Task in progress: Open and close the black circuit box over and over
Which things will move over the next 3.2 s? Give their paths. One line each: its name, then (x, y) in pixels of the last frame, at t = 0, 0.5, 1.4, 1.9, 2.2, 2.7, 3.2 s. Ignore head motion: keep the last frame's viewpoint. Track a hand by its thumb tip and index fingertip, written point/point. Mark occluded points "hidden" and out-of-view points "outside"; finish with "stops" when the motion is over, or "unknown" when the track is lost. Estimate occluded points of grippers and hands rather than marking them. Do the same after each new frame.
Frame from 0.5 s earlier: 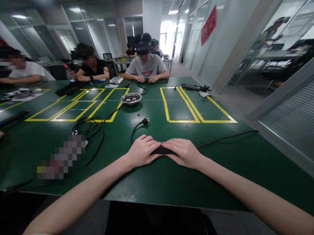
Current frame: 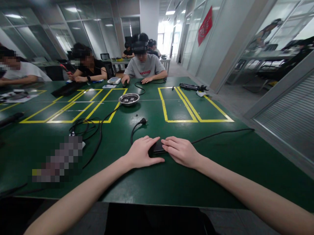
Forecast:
black circuit box lid: (158, 146) (161, 147) (209, 112) (216, 117) (217, 116) (218, 115) hidden
black circuit box base: (158, 152) (162, 151) (206, 115) (214, 120) stops
green circuit board with black power cord: (158, 149) (161, 149) (207, 113) (215, 118) stops
left hand: (163, 156)/(161, 141) (160, 150)/(159, 145) (156, 150)/(161, 142) (156, 151)/(161, 143) (156, 151)/(161, 144) (157, 153)/(161, 147) (156, 154)/(161, 149)
right hand: (167, 149)/(161, 150) (163, 154)/(161, 148) (204, 116)/(207, 106) (210, 119)/(214, 114) unknown

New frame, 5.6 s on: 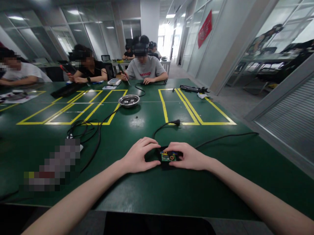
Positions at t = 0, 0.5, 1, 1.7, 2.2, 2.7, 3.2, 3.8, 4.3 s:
black circuit box lid: (166, 148) (160, 146) (159, 141) (158, 140) (158, 140) stops
black circuit box base: (169, 165) (165, 166) (164, 161) (163, 165) (161, 158) (159, 156) (159, 160) stops
green circuit board with black power cord: (169, 157) (164, 154) (163, 148) (160, 151) (159, 148) (158, 147) (157, 146) (158, 153) (158, 155)
left hand: (160, 163)/(161, 151) (158, 166)/(158, 147) (156, 163)/(156, 142) (155, 162)/(155, 139) (150, 153)/(155, 140) (151, 149)/(153, 139) (145, 146)/(143, 148) (147, 143)/(136, 151) (147, 145)/(136, 153)
right hand: (169, 163)/(163, 154) (166, 160)/(160, 150) (174, 148)/(179, 150) (170, 150)/(176, 153) (169, 148)/(175, 151) (169, 147)/(175, 150) (168, 146)/(173, 150) (171, 151)/(173, 154) (171, 150)/(174, 155)

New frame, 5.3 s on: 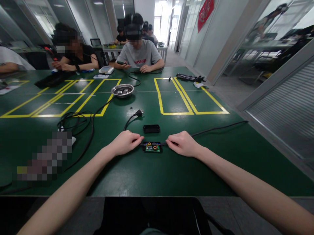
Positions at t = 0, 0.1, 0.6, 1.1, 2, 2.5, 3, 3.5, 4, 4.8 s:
black circuit box base: (153, 151) (153, 151) (153, 151) (152, 146) stops
green circuit board with black power cord: (153, 148) (153, 148) (152, 147) (152, 142) stops
left hand: (143, 138)/(133, 147) (143, 139)/(133, 148) (142, 139)/(135, 148) (142, 137)/(135, 144) (149, 150)/(150, 124) (148, 146)/(151, 123) (149, 148)/(151, 126) (149, 148)/(152, 127) (149, 148)/(153, 128) (149, 147)/(152, 129)
right hand: (166, 141)/(173, 148) (167, 142)/(173, 149) (165, 143)/(171, 149) (164, 139)/(163, 141) (162, 143)/(161, 141) (159, 140)/(153, 133) (161, 140)/(154, 132) (162, 137)/(155, 131) (163, 138)/(156, 134) (164, 139)/(156, 135)

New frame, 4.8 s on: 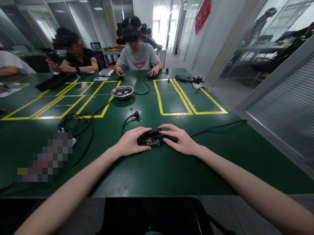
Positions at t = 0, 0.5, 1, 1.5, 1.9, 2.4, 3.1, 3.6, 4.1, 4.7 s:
black circuit box lid: (152, 134) (153, 137) (153, 138) (154, 136) (155, 137) (155, 138) (157, 140) (158, 142) (155, 143) (157, 140)
left hand: (150, 148)/(152, 130) (150, 147)/(147, 138) (149, 147)/(146, 138) (152, 144)/(150, 136) (150, 145)/(150, 137) (153, 143)/(148, 141) (156, 145)/(155, 137) (156, 147)/(156, 140) (157, 144)/(152, 149) (155, 145)/(153, 141)
right hand: (164, 139)/(156, 135) (164, 145)/(165, 146) (163, 142)/(161, 142) (162, 144)/(158, 137) (162, 144)/(158, 136) (160, 143)/(157, 137) (159, 145)/(157, 140) (159, 147)/(157, 141) (161, 146)/(157, 144) (158, 147)/(154, 138)

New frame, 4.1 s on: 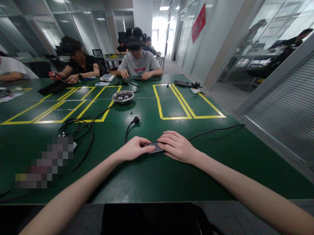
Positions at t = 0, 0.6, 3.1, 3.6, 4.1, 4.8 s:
black circuit box lid: (156, 147) (157, 144) (215, 114) stops
black circuit box base: (156, 152) (158, 149) (210, 117) stops
green circuit board with black power cord: (156, 149) (157, 147) (210, 115) stops
left hand: (157, 148)/(152, 153) (156, 149)/(153, 146) (153, 148)/(155, 148) stops
right hand: (162, 150)/(157, 148) (158, 151)/(155, 142) (211, 115)/(214, 114) (210, 117)/(215, 115) (207, 118)/(210, 118) (207, 119)/(212, 116)

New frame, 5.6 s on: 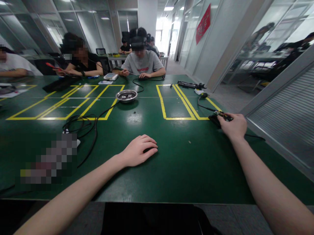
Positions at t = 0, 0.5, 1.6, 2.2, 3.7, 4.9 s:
black circuit box lid: (224, 116) (215, 116) (154, 136) (156, 138) (158, 137) (156, 132)
black circuit box base: (215, 121) (209, 121) (162, 162) stops
green circuit board with black power cord: (216, 117) (213, 117) (162, 149) (163, 147) (162, 145) (157, 140)
left hand: (157, 150)/(158, 151) (157, 150)/(158, 151) (160, 159)/(160, 140) (157, 159)/(154, 143) (156, 150)/(156, 143) (154, 145)/(156, 135)
right hand: (218, 116)/(222, 115) (209, 119)/(212, 118) (167, 153)/(156, 142) (165, 154)/(160, 146) (166, 148)/(159, 142) (165, 138)/(163, 139)

